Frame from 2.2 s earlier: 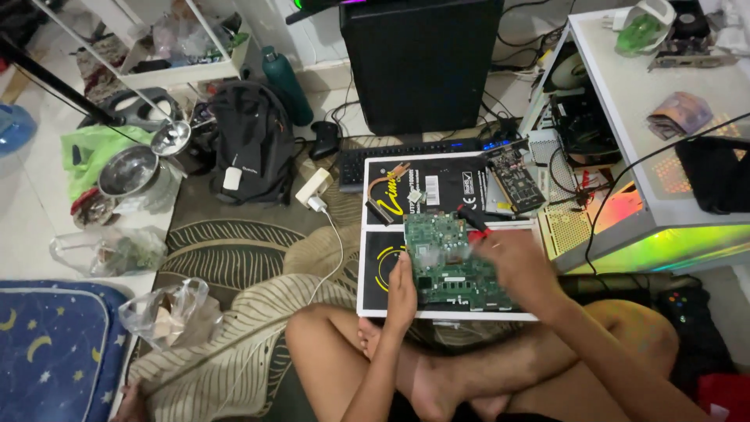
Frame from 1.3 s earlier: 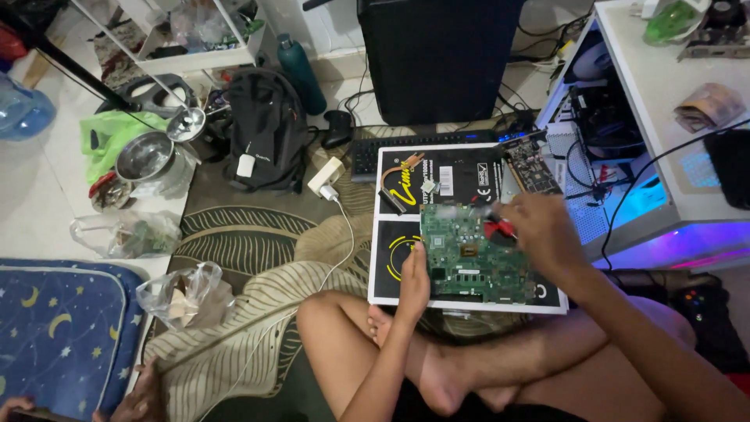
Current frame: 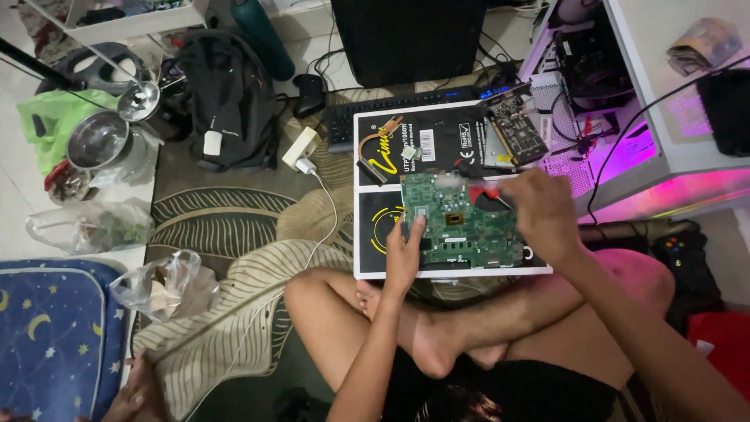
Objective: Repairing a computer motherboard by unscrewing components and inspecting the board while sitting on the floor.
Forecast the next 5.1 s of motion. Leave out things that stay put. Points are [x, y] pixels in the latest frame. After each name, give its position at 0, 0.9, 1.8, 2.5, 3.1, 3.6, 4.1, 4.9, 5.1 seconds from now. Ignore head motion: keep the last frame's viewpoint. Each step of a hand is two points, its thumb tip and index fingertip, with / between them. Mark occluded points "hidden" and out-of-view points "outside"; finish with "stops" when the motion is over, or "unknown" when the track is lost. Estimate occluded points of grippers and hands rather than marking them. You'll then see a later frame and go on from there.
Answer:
toothbrush: [478, 181] [494, 183] [472, 201] [462, 218] [464, 207] [460, 222] [455, 221] [483, 223] [494, 209]
left hand: [422, 221]/[420, 209] [419, 216]/[417, 205] [422, 215]/[420, 204] [421, 215]/[420, 203] [411, 216]/[420, 206] [410, 217]/[420, 206] [403, 213]/[423, 208] [419, 213]/[425, 205] [418, 214]/[422, 203]
right hand: [511, 187]/[501, 188] [532, 175]/[520, 173] [508, 189]/[484, 185] [504, 200]/[480, 194] [498, 192]/[483, 195] [486, 212]/[476, 211] [481, 209]/[473, 202] [492, 216]/[507, 205] [516, 209]/[517, 203]

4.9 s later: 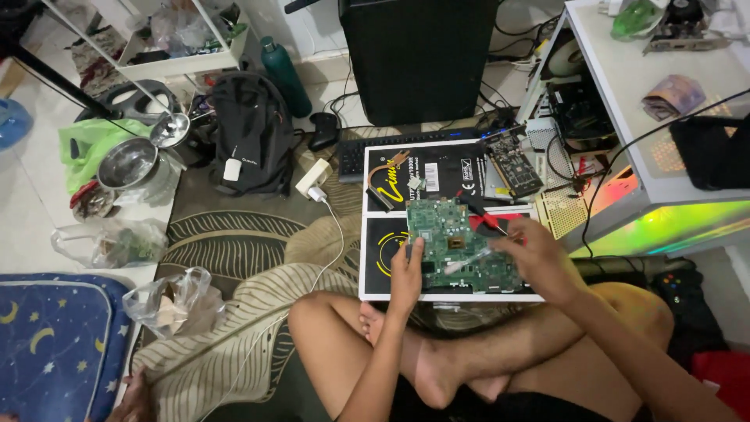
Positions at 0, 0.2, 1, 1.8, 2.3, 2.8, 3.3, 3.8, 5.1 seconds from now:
toothbrush: [480, 254] [491, 241] [506, 244] [533, 267] [532, 256] [526, 259] [521, 269] [481, 263] [466, 252]
left hand: [419, 242]/[425, 235] [419, 244]/[422, 234] [421, 246]/[425, 244] [417, 249]/[422, 245] [415, 252]/[419, 247] [415, 247]/[420, 251] [414, 247]/[419, 248] stops
right hand: [488, 248]/[503, 239] [511, 242]/[512, 236] [517, 249]/[511, 252] [567, 270]/[557, 267] [558, 256]/[554, 255] [561, 273]/[558, 260] [558, 284]/[555, 275] [508, 262]/[502, 259] [491, 244]/[482, 243]

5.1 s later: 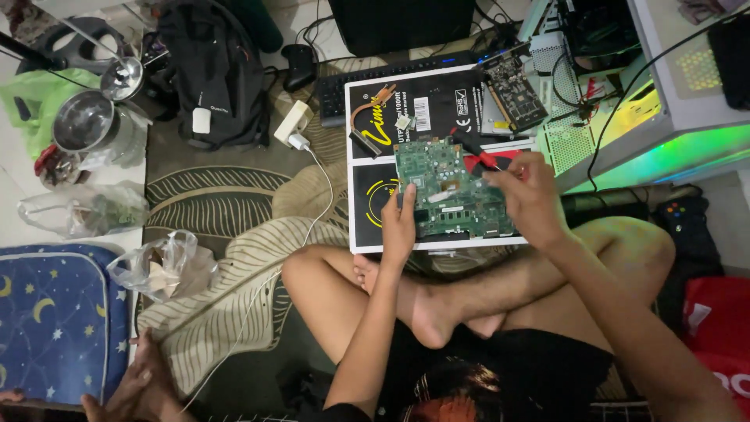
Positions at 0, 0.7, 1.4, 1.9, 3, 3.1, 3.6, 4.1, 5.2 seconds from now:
toothbrush: [468, 188] [471, 175] [462, 152] [462, 158] [482, 174] [483, 173] [494, 164] [496, 165] [572, 224]
left hand: [410, 193]/[412, 182] [413, 193]/[414, 183] [441, 206]/[423, 187] [441, 204]/[418, 183] [443, 205]/[426, 191] [443, 207]/[425, 191] [448, 204]/[418, 184] [443, 204]/[424, 188] [432, 194]/[421, 179]
right hand: [496, 177]/[485, 177] [508, 176]/[493, 171] [489, 145]/[483, 144] [470, 155]/[461, 158] [513, 168]/[501, 168] [511, 163]/[519, 154] [525, 155]/[512, 152] [530, 161]/[518, 156] [551, 243]/[547, 234]

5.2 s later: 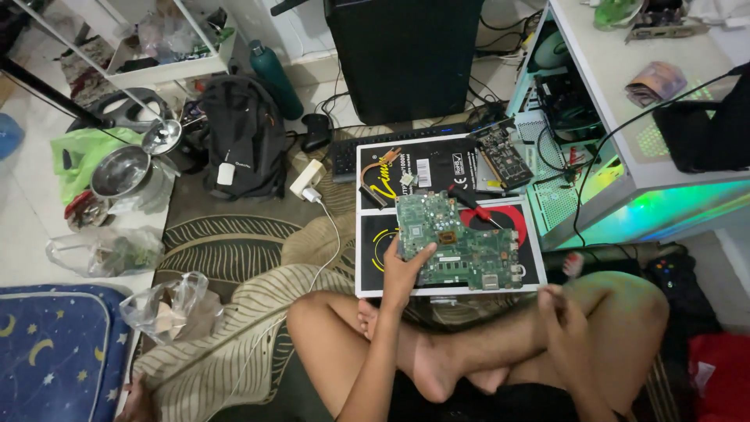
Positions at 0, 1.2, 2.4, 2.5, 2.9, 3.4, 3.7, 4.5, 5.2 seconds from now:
green laptop motherboard: [452, 243] [466, 247] [478, 251] [480, 254] [485, 248] [494, 262] [494, 262] [495, 261] [493, 256]
toothbrush: [564, 284] [539, 225] [555, 230] [556, 234] [584, 241] [548, 274] [543, 277] [522, 269] [492, 291]
left hand: [431, 249]/[422, 235] [445, 261]/[417, 229] [448, 288]/[428, 244] [461, 287]/[442, 240] [469, 262]/[471, 255] [474, 272]/[488, 257] [467, 276]/[489, 255] [462, 278]/[486, 258] [468, 272]/[485, 254]
right hand: [545, 301]/[541, 292] [527, 225]/[522, 213] [536, 231]/[531, 228] [530, 232]/[526, 225] [578, 275]/[577, 227] [563, 322]/[561, 290] [554, 324]/[558, 302] [533, 316]/[529, 284] [511, 329]/[504, 303]

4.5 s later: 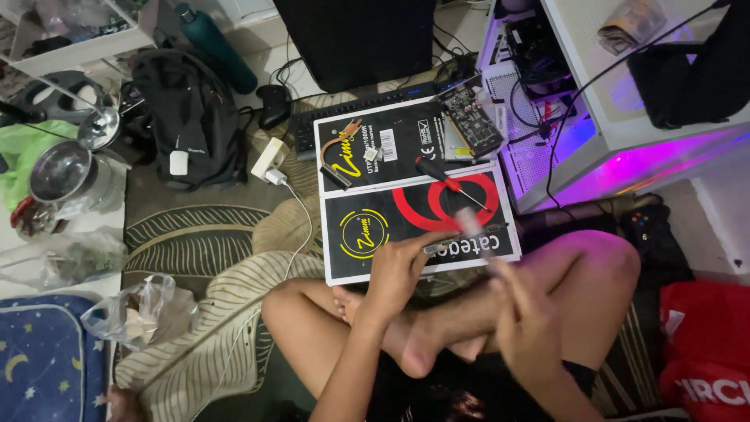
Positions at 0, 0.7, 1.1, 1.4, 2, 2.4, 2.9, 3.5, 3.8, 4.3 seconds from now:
green laptop motherboard: [457, 238] [455, 233] [460, 227] stops
toothbrush: [483, 244] [455, 269] [463, 254] [472, 246] [508, 230] [476, 243] [475, 240] [503, 219] [504, 223] [520, 213]
left hand: [425, 259]/[448, 235] [431, 252]/[447, 232] [435, 244]/[439, 228] stops
right hand: [497, 291]/[491, 259] [476, 306]/[468, 280] [491, 290]/[481, 265] [492, 288]/[473, 257] [511, 281]/[504, 253] [496, 288]/[480, 261] [490, 284]/[476, 261] [512, 267]/[506, 243] [512, 271]/[503, 247] [541, 257]/[533, 233]

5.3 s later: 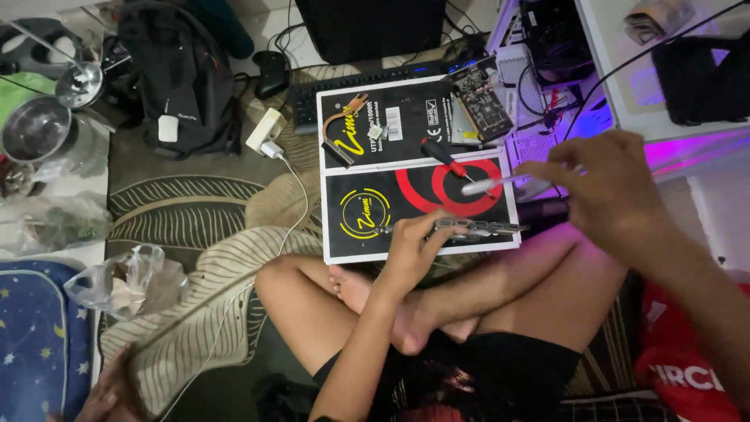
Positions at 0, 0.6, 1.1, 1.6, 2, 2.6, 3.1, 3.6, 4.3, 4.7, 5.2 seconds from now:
green laptop motherboard: [463, 227] [467, 232] [472, 231] [474, 230] [473, 231] [474, 233] [476, 235] [476, 233] [475, 234] [478, 233] [471, 228]
toothbrush: [506, 181] [480, 218] [492, 219] [506, 214] [519, 212] [545, 198] [561, 190] [573, 204] [540, 214] [539, 191] [524, 217]
right hand: [572, 184]/[525, 173] [543, 211]/[484, 208] [544, 209]/[501, 209] [546, 211]/[509, 211] [569, 210]/[526, 203] [621, 213]/[562, 188] [630, 203]/[581, 183] [621, 208]/[592, 199] [592, 219]/[562, 209] [606, 203]/[555, 182] [582, 221]/[531, 216]

